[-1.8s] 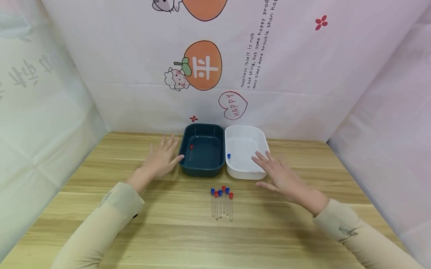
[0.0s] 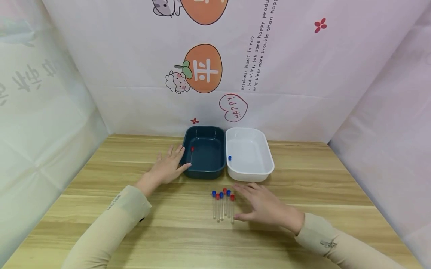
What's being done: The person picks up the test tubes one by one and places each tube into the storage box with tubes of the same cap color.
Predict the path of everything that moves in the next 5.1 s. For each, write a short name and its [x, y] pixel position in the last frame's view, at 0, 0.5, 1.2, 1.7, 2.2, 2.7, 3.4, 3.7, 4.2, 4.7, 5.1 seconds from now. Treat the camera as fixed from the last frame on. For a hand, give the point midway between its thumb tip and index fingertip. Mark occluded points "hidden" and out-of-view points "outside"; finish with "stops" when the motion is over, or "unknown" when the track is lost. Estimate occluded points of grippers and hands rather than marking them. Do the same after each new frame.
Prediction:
red-capped test tube: [232, 209] [232, 209] [232, 209] [232, 209] [233, 207] [235, 205] [233, 194] [231, 187] [222, 176] [213, 170] [210, 164]
right hand: [238, 201] [237, 205] [235, 209] [234, 208] unknown

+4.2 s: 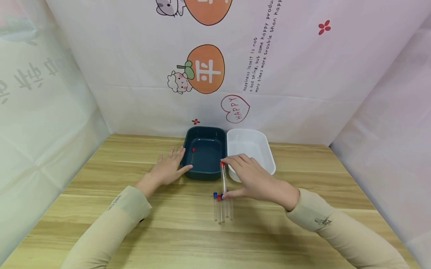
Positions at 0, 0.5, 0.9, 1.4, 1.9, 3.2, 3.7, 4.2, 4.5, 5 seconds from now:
red-capped test tube: [224, 178] [214, 172] [211, 165] [205, 160] [204, 157] [200, 156] [196, 156] stops
right hand: [227, 179] [216, 172] [213, 165] [209, 160] [207, 157] [203, 155] [199, 156] stops

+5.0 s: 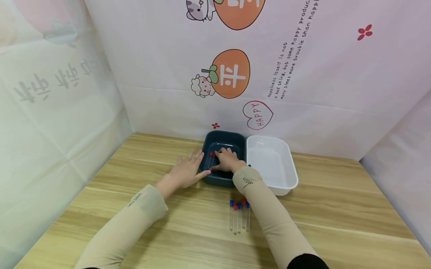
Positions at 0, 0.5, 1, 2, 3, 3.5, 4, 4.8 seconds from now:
right hand: [216, 159] [216, 160] [218, 158] [221, 155] [238, 171] [254, 186] [254, 200] [250, 213]

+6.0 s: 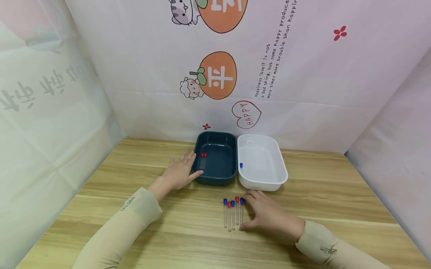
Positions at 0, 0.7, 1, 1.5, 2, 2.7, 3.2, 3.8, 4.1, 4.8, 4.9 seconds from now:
blue-capped test tube: [242, 212] [245, 211] [247, 208] [254, 194] [259, 180] [259, 170] [258, 166] [255, 166] [253, 167] stops
right hand: [245, 211] [248, 209] [250, 206] [257, 194] [262, 179] [262, 170] [261, 166] [259, 166] [257, 167] stops

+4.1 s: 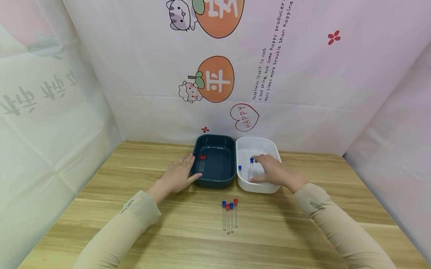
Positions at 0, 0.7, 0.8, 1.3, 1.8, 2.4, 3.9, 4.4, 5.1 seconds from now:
right hand: [255, 170] [253, 171] [253, 171] [251, 172] [251, 173] [251, 174] [252, 160] [252, 163] [252, 184]

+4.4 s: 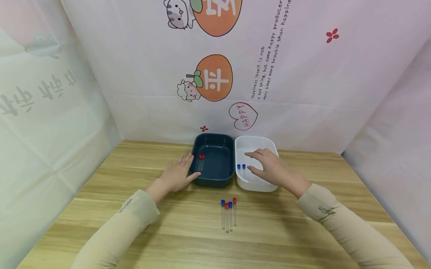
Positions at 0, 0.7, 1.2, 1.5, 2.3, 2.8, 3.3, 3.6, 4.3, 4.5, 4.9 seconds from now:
red-capped test tube: [235, 211] [235, 211] [235, 211] [235, 211] [235, 211] [235, 211] [236, 211] [237, 210] [238, 206] [239, 204] [237, 194]
right hand: [251, 161] [251, 182] [244, 199] [241, 205] [237, 209] [237, 210] [237, 210] [239, 209] [240, 204] [241, 203] [240, 194]

